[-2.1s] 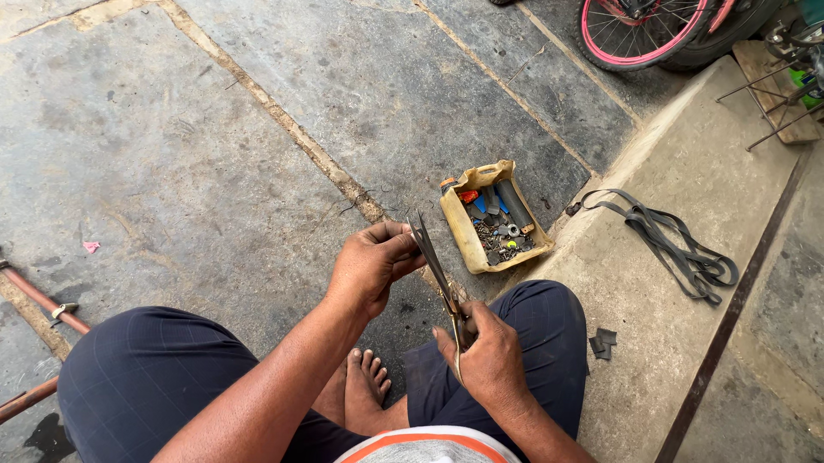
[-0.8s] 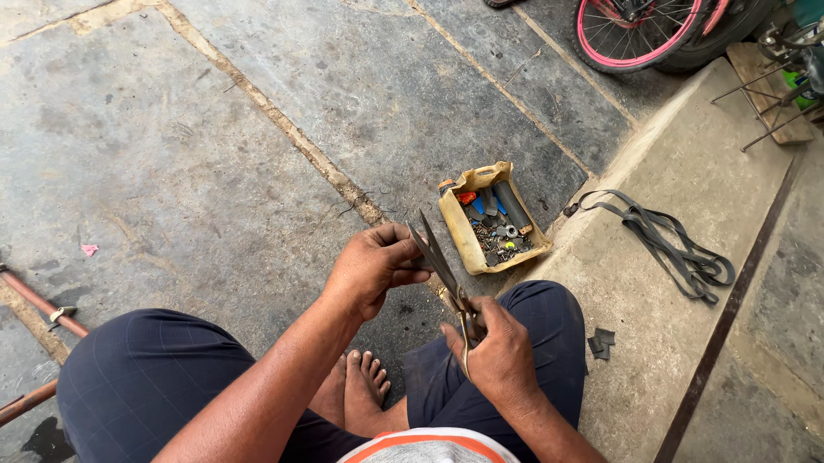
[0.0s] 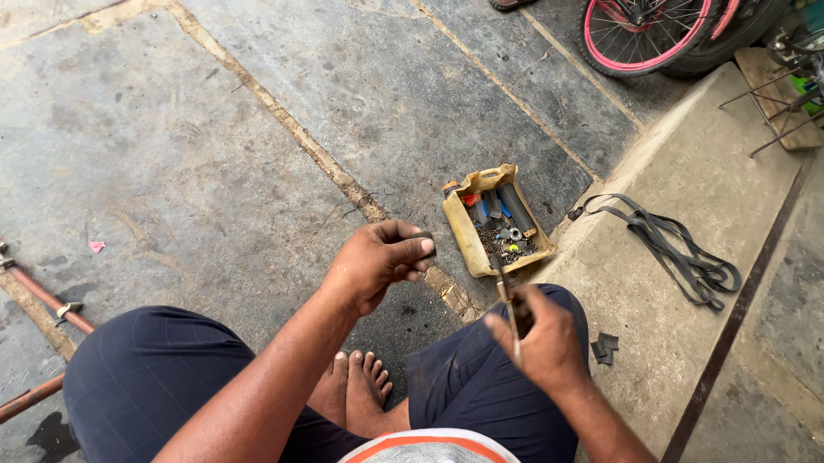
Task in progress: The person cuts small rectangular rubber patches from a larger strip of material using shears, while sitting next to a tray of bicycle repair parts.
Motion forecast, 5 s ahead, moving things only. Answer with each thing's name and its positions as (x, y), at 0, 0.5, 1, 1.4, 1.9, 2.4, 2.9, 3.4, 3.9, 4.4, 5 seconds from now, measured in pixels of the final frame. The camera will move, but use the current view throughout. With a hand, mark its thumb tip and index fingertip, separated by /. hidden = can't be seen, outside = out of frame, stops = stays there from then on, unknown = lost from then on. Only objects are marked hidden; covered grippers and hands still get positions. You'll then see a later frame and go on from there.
large metal shears with brass handles: (506, 296) (462, 296) (488, 300) (663, 316) (616, 350) (634, 353) (617, 318) (499, 289) (453, 327) (445, 324) (442, 324)
small black rubber patch: (426, 243) (433, 258) (431, 262) (413, 279) (413, 241) hidden hidden hidden hidden hidden hidden
small black rubber patch: hidden hidden hidden hidden hidden (606, 354) (564, 325) (428, 304) (409, 272) stops
left hand: (426, 242)/(423, 240) (430, 249)/(430, 249) (431, 268)/(430, 268) (422, 286)/(418, 291) (426, 251)/(415, 240) (404, 294)/(400, 287) (515, 358)/(532, 313) (431, 299)/(431, 295) (407, 259)/(411, 260) (407, 261)/(409, 268) (409, 262)/(413, 266)
right hand: (488, 321)/(507, 298) (449, 328)/(472, 308) (498, 319)/(509, 300) (622, 334)/(645, 340) (598, 369)/(612, 371) (611, 364)/(626, 366) (577, 339)/(589, 330) (471, 330)/(482, 311) (445, 361)/(468, 333) (430, 358)/(453, 339) (425, 357)/(448, 335)

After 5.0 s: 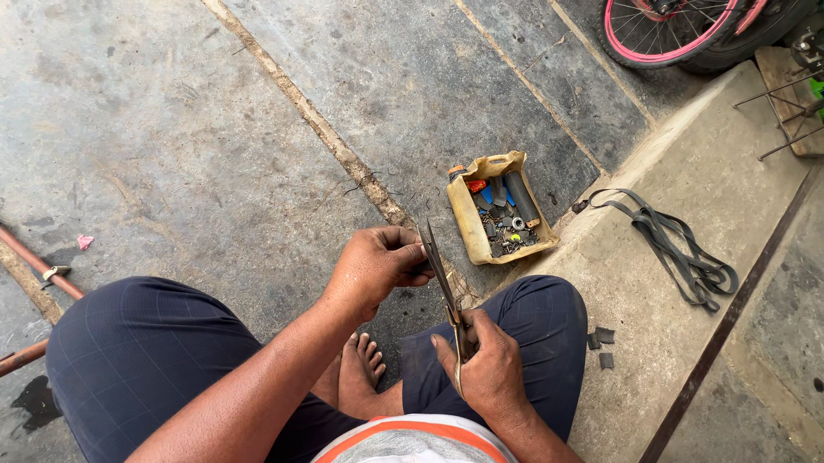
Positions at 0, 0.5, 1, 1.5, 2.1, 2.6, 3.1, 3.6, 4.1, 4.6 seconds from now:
large metal shears with brass handles: (453, 310) (456, 312) (466, 313) (461, 312) (454, 304) (457, 307) (468, 303) (491, 305) (458, 302) (457, 302)
left hand: (425, 244)/(428, 250) (424, 247)/(427, 250) (427, 247)/(425, 250) (418, 235)/(420, 236) (420, 241)/(422, 246) (423, 240)/(423, 246) (432, 265)/(435, 267) (426, 244)/(420, 241) stops
right hand: (435, 342)/(458, 321) (443, 339)/(460, 325) (451, 335)/(468, 327) (445, 345)/(472, 320) (437, 338)/(461, 318) (444, 335)/(462, 323) (460, 331)/(479, 312) (473, 329)/(494, 311) (445, 336)/(468, 315) (441, 335)/(463, 318)

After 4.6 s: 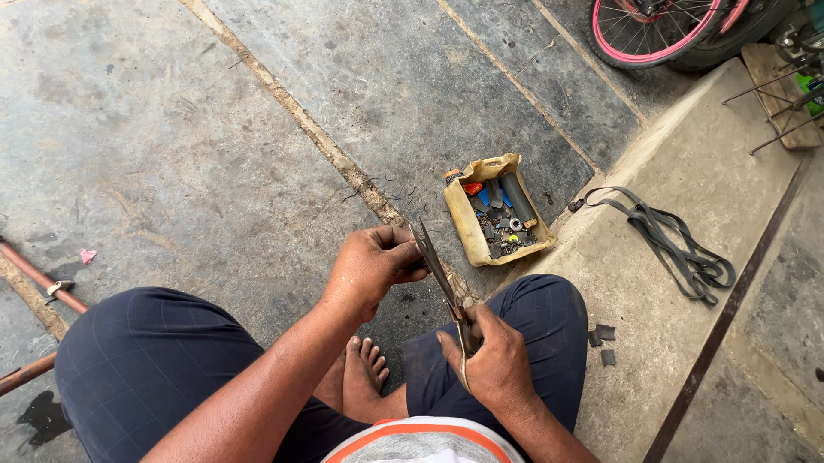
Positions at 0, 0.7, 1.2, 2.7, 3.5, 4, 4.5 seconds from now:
large metal shears with brass handles: (455, 305) (458, 309) (480, 303) (458, 304) (472, 301) (477, 314) (457, 299)
small black rubber patch: (418, 255) (423, 261) (424, 273) (423, 256) (423, 269) (425, 251) (427, 264)
left hand: (418, 243)/(420, 250) (421, 252)/(420, 258) (430, 278)/(434, 278) (420, 245)/(423, 249) (430, 272)/(435, 274) (424, 249)/(419, 247) (426, 260)/(428, 262)
right hand: (440, 338)/(462, 320) (446, 341)/(465, 321) (489, 322)/(499, 306) (450, 334)/(464, 318) (476, 321)/(491, 305) (466, 339)/(487, 316) (448, 329)/(469, 308)

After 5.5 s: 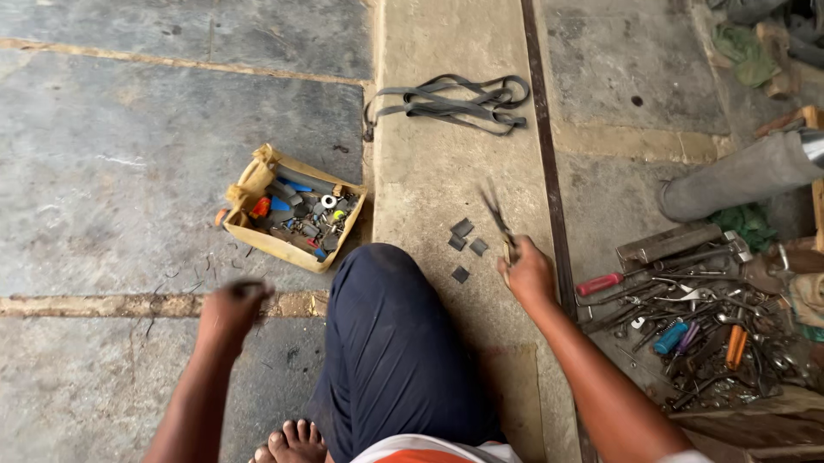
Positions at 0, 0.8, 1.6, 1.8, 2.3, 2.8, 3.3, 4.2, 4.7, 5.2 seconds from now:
large metal shears with brass handles: (506, 237) (399, 238) (284, 386) (282, 382) (273, 384) (280, 381) (290, 360) (283, 375) (283, 379) (293, 372)
small black rubber patch: (479, 246) (374, 296) (157, 404) (153, 403) (155, 407) (163, 402) (164, 392) (164, 397) (170, 396) (172, 399)
left hand: (268, 290)/(260, 288) (349, 333)/(336, 304) (157, 383)/(170, 376) (160, 381)/(170, 374) (163, 381)/(175, 378) (167, 379)/(181, 374) (169, 377)/(168, 373) (169, 375)/(184, 369) stops
right hand: (499, 259)/(512, 253) (394, 286)/(391, 270) (299, 431)/(302, 381) (295, 428)/(299, 382) (283, 433)/(290, 385) (289, 424)/(297, 387) (292, 409)/(310, 368) (295, 416)/(302, 377) (292, 424)/(301, 381) (303, 409)/(308, 377)

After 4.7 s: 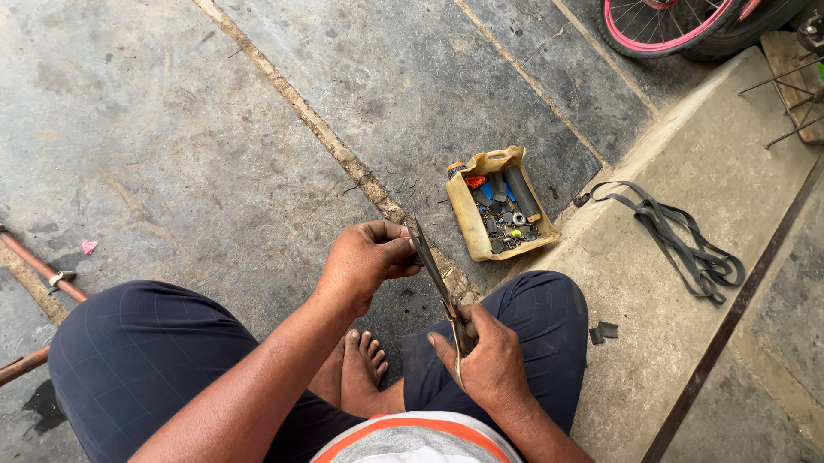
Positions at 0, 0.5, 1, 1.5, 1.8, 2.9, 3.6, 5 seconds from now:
large metal shears with brass handles: (449, 306) (451, 309) (457, 297) (450, 296) (472, 297) (456, 308) (446, 303) (489, 293)
small black rubber patch: (415, 250) (418, 252) (418, 256) (421, 259) (422, 266) (415, 245) stops
left hand: (411, 239)/(413, 242) (414, 241)/(415, 240) (418, 244)/(418, 248) (420, 247)/(420, 251) (428, 271)/(432, 268) (414, 232)/(416, 235) (415, 237)/(418, 239) (415, 239)/(411, 236)
right hand: (431, 340)/(457, 318) (438, 338)/(456, 321) (442, 329)/(469, 305) (434, 328)/(458, 305) (474, 316)/(489, 297) (443, 340)/(466, 317) (429, 331)/(451, 315) (470, 319)/(492, 303)

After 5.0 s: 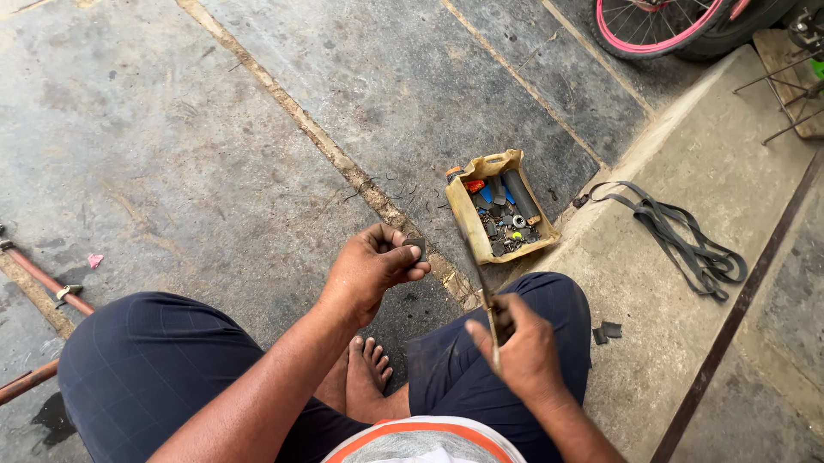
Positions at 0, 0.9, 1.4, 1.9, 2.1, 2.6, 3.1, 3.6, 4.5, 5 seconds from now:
large metal shears with brass handles: (488, 298) (447, 305) (445, 307) (448, 309) (452, 302) (499, 294) (449, 301) (557, 329) (574, 354) (558, 290)
small black rubber patch: (416, 251) (417, 251) (417, 255) (420, 256) (423, 264) (424, 260) (422, 265) (426, 276) hidden hidden
left hand: (414, 247)/(409, 243) (411, 240)/(416, 244) (414, 244)/(418, 249) (416, 244)/(418, 248) (419, 254)/(422, 259) (424, 254)/(421, 252) (419, 257)/(422, 259) (431, 278)/(429, 277) (406, 283)/(402, 278) (502, 320)/(502, 297)
right hand: (470, 325)/(491, 308) (429, 339)/(456, 320) (426, 339)/(450, 322) (432, 339)/(453, 321) (439, 335)/(460, 315) (483, 323)/(501, 303) (436, 334)/(460, 314) (546, 339)/(559, 325) (570, 375)/(585, 363) (534, 322)/(539, 303)

